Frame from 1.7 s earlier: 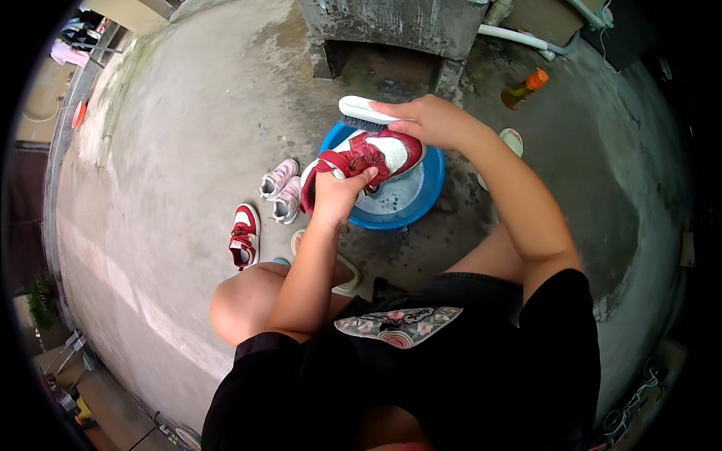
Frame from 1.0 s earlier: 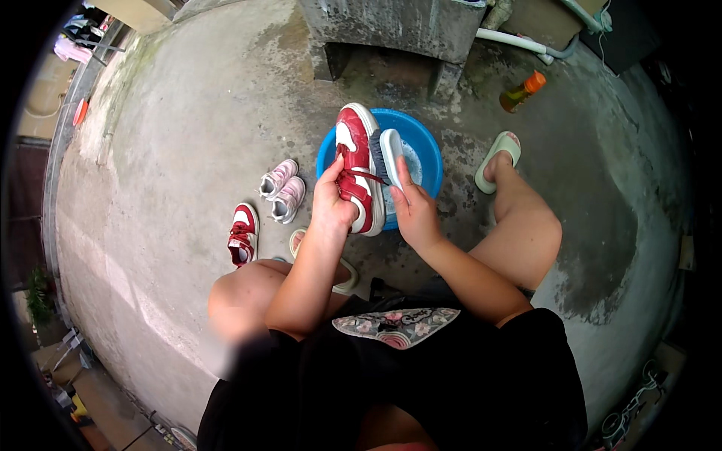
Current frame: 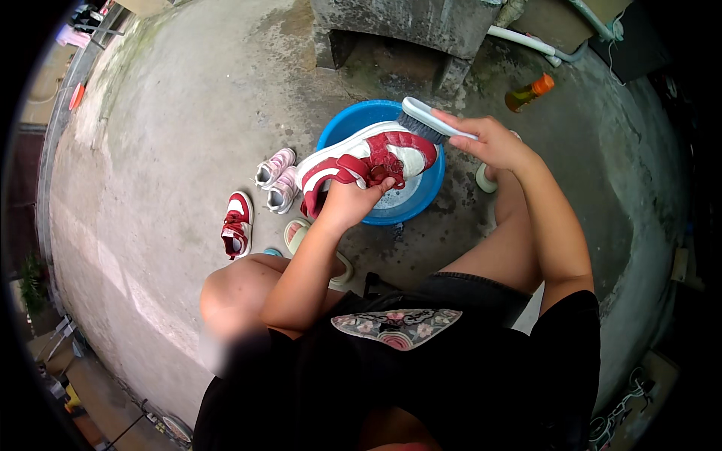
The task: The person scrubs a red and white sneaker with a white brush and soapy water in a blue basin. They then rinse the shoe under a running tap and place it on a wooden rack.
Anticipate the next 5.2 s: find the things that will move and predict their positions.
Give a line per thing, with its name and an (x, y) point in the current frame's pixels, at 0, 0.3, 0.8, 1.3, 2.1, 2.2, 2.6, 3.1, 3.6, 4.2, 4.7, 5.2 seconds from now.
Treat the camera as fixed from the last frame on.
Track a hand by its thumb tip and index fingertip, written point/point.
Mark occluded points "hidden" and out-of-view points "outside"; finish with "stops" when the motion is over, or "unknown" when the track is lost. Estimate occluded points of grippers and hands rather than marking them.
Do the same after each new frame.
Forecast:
red and white sneaker: (367, 161) (361, 174) (375, 181) (349, 153) (325, 141) (323, 141) (318, 137) (327, 137) (338, 139) (320, 152) (311, 166) (316, 164)
white scrub brush: (430, 121) (404, 136) (321, 149) (414, 124) (367, 159) (365, 175) (364, 181) (387, 182) (392, 141) (391, 186) (370, 164) (361, 129)
left hand: (394, 183)/(388, 168) (404, 204)/(400, 179) (399, 193)/(393, 182) (367, 153)/(369, 146) (282, 140)/(320, 119) (278, 141)/(315, 118) (263, 142)/(304, 113) (263, 154)/(311, 116) (361, 143)/(364, 138) (324, 138)/(341, 137) (331, 144)/(350, 143) (357, 148)/(370, 163)
right hand: (451, 144)/(432, 116) (430, 154)/(403, 130) (353, 160)/(320, 146) (433, 147)/(417, 115) (372, 180)/(376, 146) (369, 197)/(372, 164) (370, 208)/(374, 174) (399, 159)/(374, 149) (375, 148)/(393, 129) (399, 189)/(403, 177) (381, 188)/(379, 164) (372, 148)/(369, 131)

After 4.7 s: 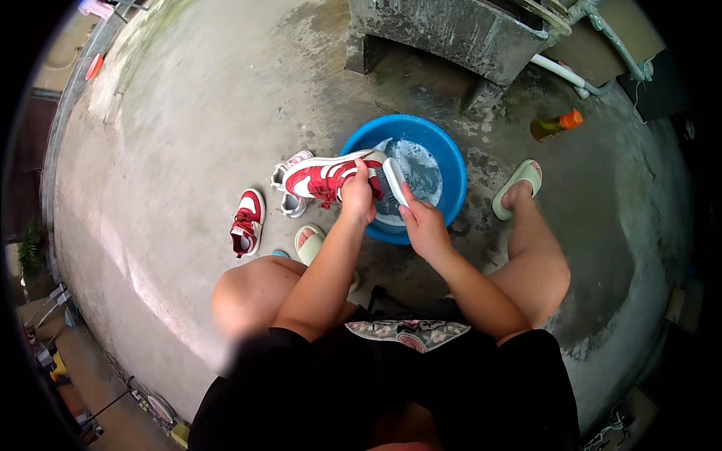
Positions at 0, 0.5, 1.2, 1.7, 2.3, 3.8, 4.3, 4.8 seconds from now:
red and white sneaker: (334, 177) (340, 177) (350, 159) (366, 173) (363, 162) (410, 179) (414, 191) (396, 192)
white scrub brush: (395, 184) (391, 147) (405, 162) (415, 139) (392, 172) (441, 135) (437, 148) (450, 150)
left hand: (358, 158)/(376, 159) (384, 166)/(394, 182) (400, 183)/(397, 188) (403, 177)/(410, 180) (367, 154)/(381, 149) (388, 158)/(405, 154) (394, 158)/(421, 166) (402, 182)/(399, 175)
right hand: (403, 210)/(404, 185) (400, 168)/(398, 149) (413, 188)/(411, 165) (421, 165)/(424, 140) (397, 205)/(400, 177) (436, 171)/(451, 118) (429, 183)/(440, 132) (443, 173)/(458, 145)

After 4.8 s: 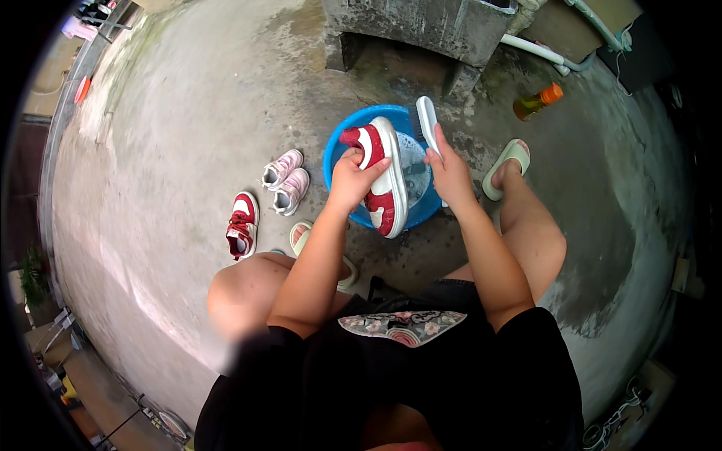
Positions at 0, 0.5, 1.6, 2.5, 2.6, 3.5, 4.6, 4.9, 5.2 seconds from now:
red and white sneaker: (381, 176) (374, 176) (388, 186) (402, 152) (398, 149) (435, 163) (427, 148) (442, 141) (443, 134)
white scrub brush: (430, 130) (380, 122) (393, 127) (416, 116) (412, 114) (472, 106) (502, 98) (526, 106) (530, 121)
left hand: (386, 165)/(383, 159) (374, 168)/(378, 155) (381, 151)/(388, 157) (421, 201)/(415, 202) (415, 195)/(409, 194) (420, 235)/(428, 229) (384, 170)/(383, 157) (389, 154)/(385, 156) (383, 148)/(387, 148)
right hand: (425, 153)/(438, 125) (390, 153)/(385, 124) (400, 155)/(404, 123) (425, 136)/(423, 116) (423, 135)/(422, 114) (456, 114)/(475, 98) (456, 142)/(508, 95) (481, 132)/(524, 108) (491, 129)/(516, 113)

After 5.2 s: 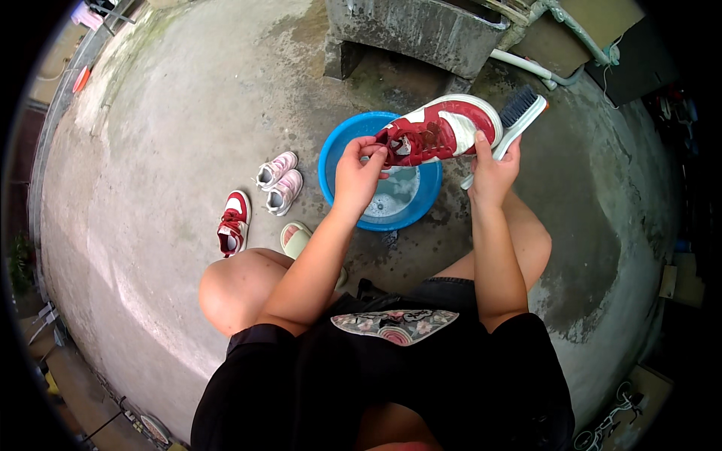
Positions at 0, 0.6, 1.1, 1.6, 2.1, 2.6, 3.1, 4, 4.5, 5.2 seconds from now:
red and white sneaker: (437, 134) (407, 137) (382, 148) (332, 157) (328, 165) (343, 163) (355, 155) (352, 153) (354, 154) (345, 157)
white scrub brush: (516, 124) (495, 123) (444, 118) (384, 179) (356, 155) (386, 134) (406, 124) (377, 146) (403, 122) (373, 134)
left hand: (381, 146)/(383, 147) (380, 163)/(384, 142) (344, 142)/(378, 143) (348, 151)/(353, 151) (338, 151)/(357, 161) (350, 153)/(367, 157) (331, 146)/(362, 144) (324, 148)/(355, 141) (342, 149)/(367, 145) (336, 149)/(363, 144)
right hand: (480, 131)/(503, 117) (444, 149)/(482, 121) (423, 136)/(424, 130) (391, 189)/(395, 180) (366, 178)/(367, 156) (392, 151)/(393, 137) (407, 144)/(410, 130) (387, 176)/(382, 152) (405, 143)/(409, 125) (379, 160)/(382, 137)

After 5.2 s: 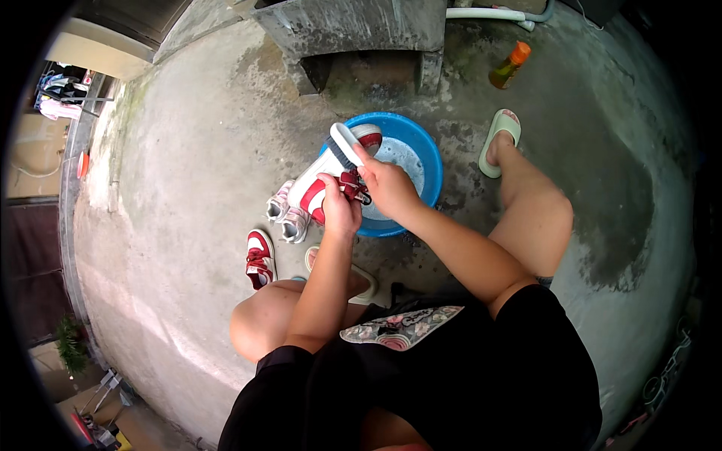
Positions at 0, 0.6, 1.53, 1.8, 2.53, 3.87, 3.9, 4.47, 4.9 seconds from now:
red and white sneaker: (331, 177) (334, 168) (345, 155) (345, 155) (337, 147) (358, 179) (363, 180) (341, 178) (327, 169)
white scrub brush: (347, 148) (365, 133) (379, 173) (370, 114) (378, 158) (351, 152) (337, 154) (329, 165) (333, 170)
left hand: (318, 173)/(345, 158) (340, 169)/(342, 161) (328, 164)/(338, 157) (325, 165)/(334, 154) (316, 164)/(330, 152) (383, 186)/(386, 177) (389, 189)/(392, 181) (373, 189)/(374, 168) (381, 183)/(380, 174)
right hand: (362, 172)/(358, 147) (377, 161)/(372, 138) (388, 197)/(387, 167) (378, 150)/(379, 117) (384, 191)/(382, 163) (386, 167)/(355, 150) (370, 166)/(339, 151) (378, 169)/(341, 161) (372, 175)/(336, 169)

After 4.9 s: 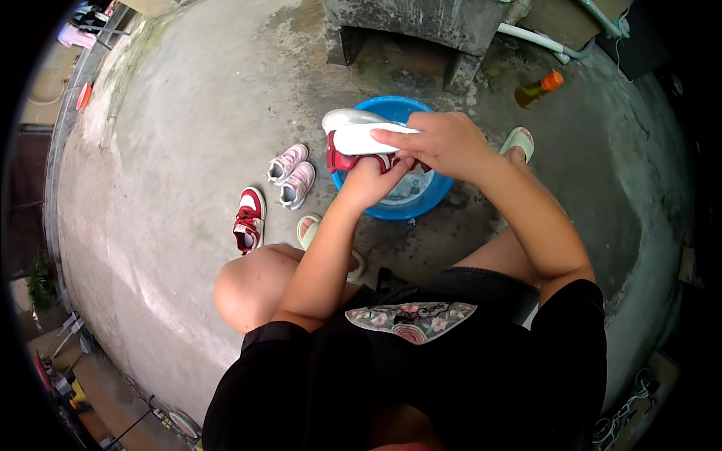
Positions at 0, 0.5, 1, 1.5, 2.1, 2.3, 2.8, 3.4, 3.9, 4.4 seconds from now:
red and white sneaker: (355, 138) (363, 140) (370, 138) (373, 150) (366, 135) (389, 159) (389, 161) (369, 151) (361, 135) (339, 142)
white scrub brush: (370, 139) (406, 151) (428, 145) (414, 128) (462, 119) (419, 101) (408, 102) (395, 161) (396, 139) (391, 113)
left hand: (409, 164)/(406, 155) (406, 165)/(406, 157) (404, 164)/(406, 148) (414, 165)/(412, 155) (355, 126)/(376, 134) (402, 173)/(390, 170) (385, 152)/(384, 154) (346, 133)/(366, 133) (369, 135)/(373, 129) (374, 134)/(373, 144)
right hand: (406, 153)/(375, 138) (432, 167)/(403, 149) (449, 167)/(432, 143) (435, 151)/(419, 127) (465, 143)/(469, 115) (412, 129)/(442, 90) (396, 139)/(420, 100) (407, 191)/(401, 158) (410, 168)/(406, 140) (401, 140)/(399, 110)

